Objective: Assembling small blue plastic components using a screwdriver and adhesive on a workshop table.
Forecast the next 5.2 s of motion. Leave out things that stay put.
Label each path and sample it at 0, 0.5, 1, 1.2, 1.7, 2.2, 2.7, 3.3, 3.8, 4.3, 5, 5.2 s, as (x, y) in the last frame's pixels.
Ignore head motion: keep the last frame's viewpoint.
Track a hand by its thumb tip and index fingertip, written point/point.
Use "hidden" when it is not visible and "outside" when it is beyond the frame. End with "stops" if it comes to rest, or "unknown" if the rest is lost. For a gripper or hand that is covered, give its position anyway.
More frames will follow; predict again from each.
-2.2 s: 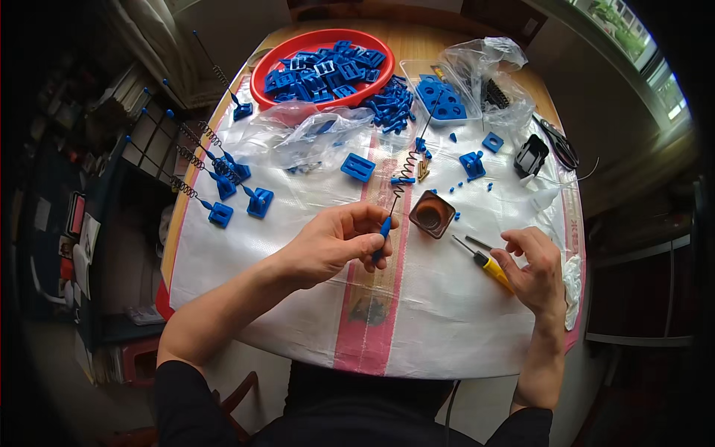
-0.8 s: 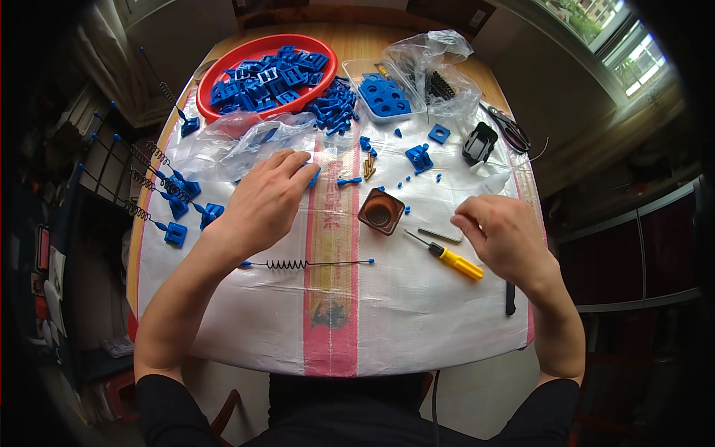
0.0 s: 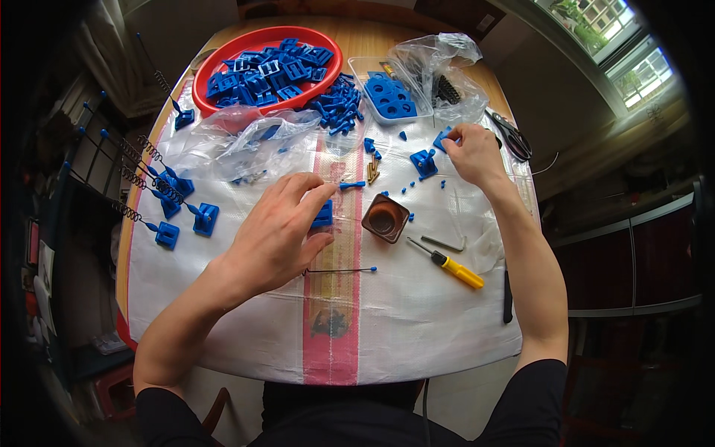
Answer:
blue square plate with round hole: (444, 140) (358, 269) (359, 258) (356, 251) (362, 256) (365, 256) (365, 256) (366, 258) (367, 259) (364, 280) (362, 271) (363, 270)
left hand: (323, 233)/(334, 187) (361, 262)/(371, 242) (341, 248)/(359, 233) (340, 247)/(359, 227) (347, 262)/(365, 234) (349, 276)/(364, 232) (349, 276)/(363, 228) (351, 274)/(364, 240) (355, 279)/(365, 242) (352, 271)/(356, 290) (336, 251)/(357, 281) (335, 253)/(356, 282)
right hand: (446, 141)/(452, 140) (379, 293)/(366, 273) (378, 271)/(385, 255) (376, 280)/(387, 248) (375, 279)/(385, 242) (375, 281)/(387, 245) (375, 281)/(387, 245) (373, 287)/(387, 248) (376, 281)/(392, 246) (375, 293)/(377, 272) (371, 300)/(374, 262) (371, 299)/(374, 261)

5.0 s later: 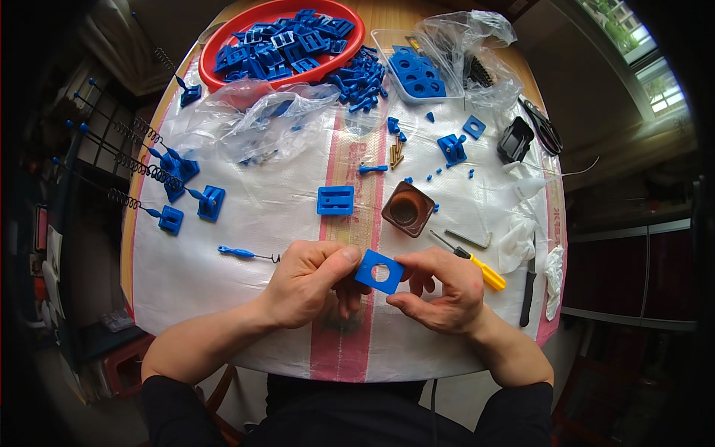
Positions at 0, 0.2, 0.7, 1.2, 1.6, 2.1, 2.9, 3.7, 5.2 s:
blue square plate with round hole: (380, 273) (381, 272) (382, 270) (384, 273) (363, 238) (368, 242) (380, 261) (380, 262) (395, 254)
left hand: (351, 245)/(373, 278) (351, 247)/(372, 278) (364, 265)/(374, 269) (376, 283)/(390, 237) (339, 230)/(375, 217) (346, 236)/(381, 215) (362, 255)/(389, 236) (362, 250)/(393, 237) (365, 260)/(386, 234)
right hand: (387, 299)/(394, 259) (387, 298)/(393, 258) (389, 296)/(396, 258) (392, 292)/(395, 289) (391, 289)/(402, 277) (372, 301)/(398, 231) (385, 286)/(400, 252) (382, 288)/(408, 241) (398, 273)/(423, 234)

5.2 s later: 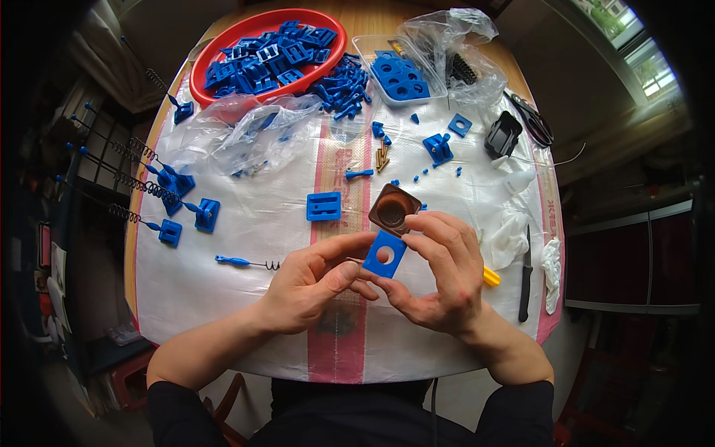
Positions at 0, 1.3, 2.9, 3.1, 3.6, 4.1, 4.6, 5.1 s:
blue slotted base block: (324, 207) (321, 202) (403, 255) (401, 258) (402, 259) (405, 262) (440, 247) (439, 240)
blue square plate with round hole: (384, 255) (446, 184) stops
brown square jar: (394, 209) (394, 209) (388, 253) (394, 256) (400, 258) (399, 256) (408, 258) (410, 256)
left hand: (354, 262)/(375, 236) (316, 221)/(318, 185) (390, 279)/(400, 223) (390, 288)/(398, 236) (391, 289)/(401, 237) (390, 291)/(405, 225) (394, 300)/(421, 224) (390, 275)/(420, 233)
right hand: (388, 274)/(409, 234) (478, 235)/(502, 260) (418, 273)/(423, 245) (417, 274)/(420, 244) (425, 276)/(427, 244) (413, 280)/(413, 249) (444, 264)/(452, 236) (443, 258)/(454, 230)

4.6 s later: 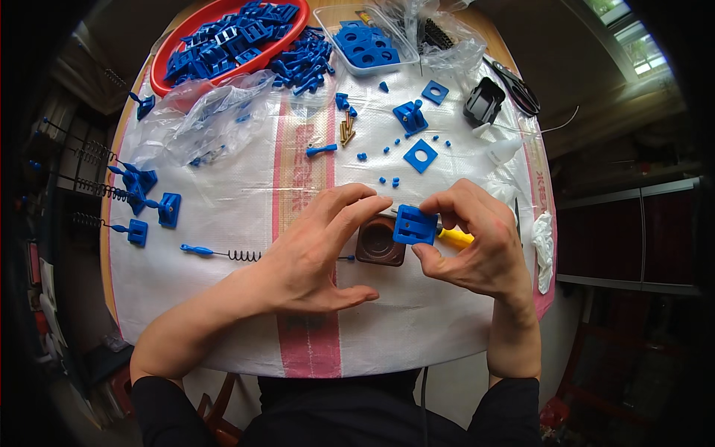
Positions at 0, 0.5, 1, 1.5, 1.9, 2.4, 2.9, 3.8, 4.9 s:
blue slotted base block: (416, 226) (414, 220) (405, 239) (384, 244) (382, 249) (383, 248) (384, 248) (379, 251) (427, 209)
left hand: (368, 287)/(390, 201) (362, 259)/(391, 211) (378, 272)/(382, 240) (366, 268)/(390, 191) (365, 274)/(396, 195) (366, 276)/(394, 197) (376, 272)/(389, 224) (368, 267)/(381, 231) (368, 276)/(393, 197)
right hand: (422, 245)/(429, 213) (419, 239)/(429, 206) (414, 260)/(414, 222) (397, 262)/(400, 231) (393, 269)/(391, 235) (398, 267)/(398, 235) (420, 266)/(419, 215) (407, 272)/(403, 225) (429, 233)/(445, 202)

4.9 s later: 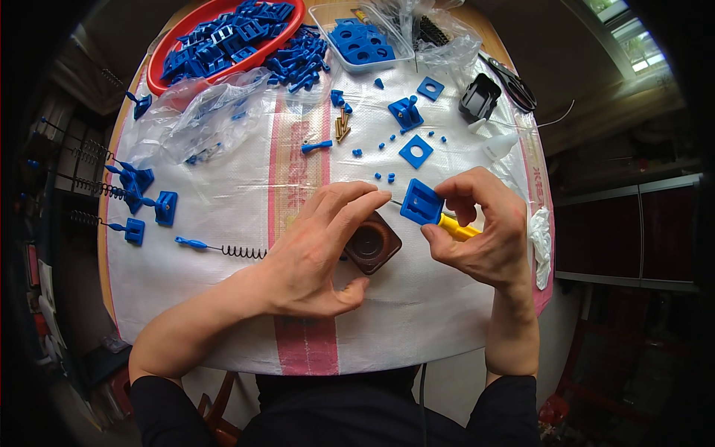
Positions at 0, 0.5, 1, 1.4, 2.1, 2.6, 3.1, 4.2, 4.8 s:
coiled wire antenna with blue ends: (255, 253) (255, 253) (255, 253) (255, 253) (255, 253) (255, 253) (231, 242) (203, 232) (203, 232)
blue slotted base block: (422, 203) (383, 245) (377, 245) (378, 247) (370, 245) stops
blue square plate with round hole: (416, 151) (416, 151) (416, 151) (416, 151) (416, 151) (416, 151) (416, 151) (422, 148) (433, 145)
metal hex key: (410, 202) (410, 202) (410, 202) (410, 202) (410, 202) (410, 202) (410, 202) (436, 209) (510, 201)
left hand: (364, 272)/(388, 192) (367, 271)/(385, 191) (368, 272)/(383, 218) (368, 272)/(383, 218) (363, 274)/(379, 214) (301, 257)/(311, 214) (232, 242)/(231, 237) (412, 153)/(402, 139) (412, 154)/(412, 140)
right hand: (425, 228)/(440, 197) (397, 263)/(404, 231) (395, 264)/(396, 230) (398, 264)/(395, 232) (454, 201)/(459, 195) (506, 181)/(506, 185) (535, 224)/(537, 227) (448, 206)/(450, 201) (501, 206)/(507, 204)

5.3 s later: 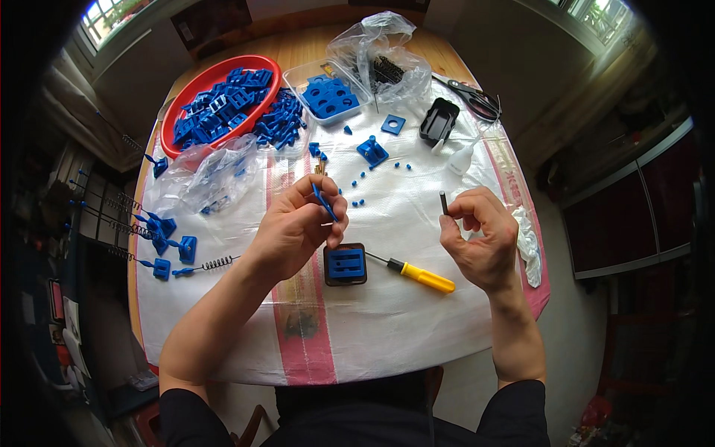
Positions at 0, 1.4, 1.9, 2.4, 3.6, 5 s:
blue square plate with round hole: (324, 202) (280, 191) (343, 164) (398, 120) stops
metal hex key: (445, 207) (476, 200) (473, 209) (477, 210) (481, 213) hidden
left hand: (331, 208)/(341, 188) (285, 167)/(331, 166) (351, 140)/(364, 157) (390, 111)/(388, 111) (334, 112)/(325, 97) (290, 166)/(319, 170)
right hand: (447, 218)/(454, 212) (473, 209)/(482, 192) (462, 215)/(473, 201) (462, 216)/(475, 203) (468, 219)/(479, 206) (462, 228)/(474, 214)

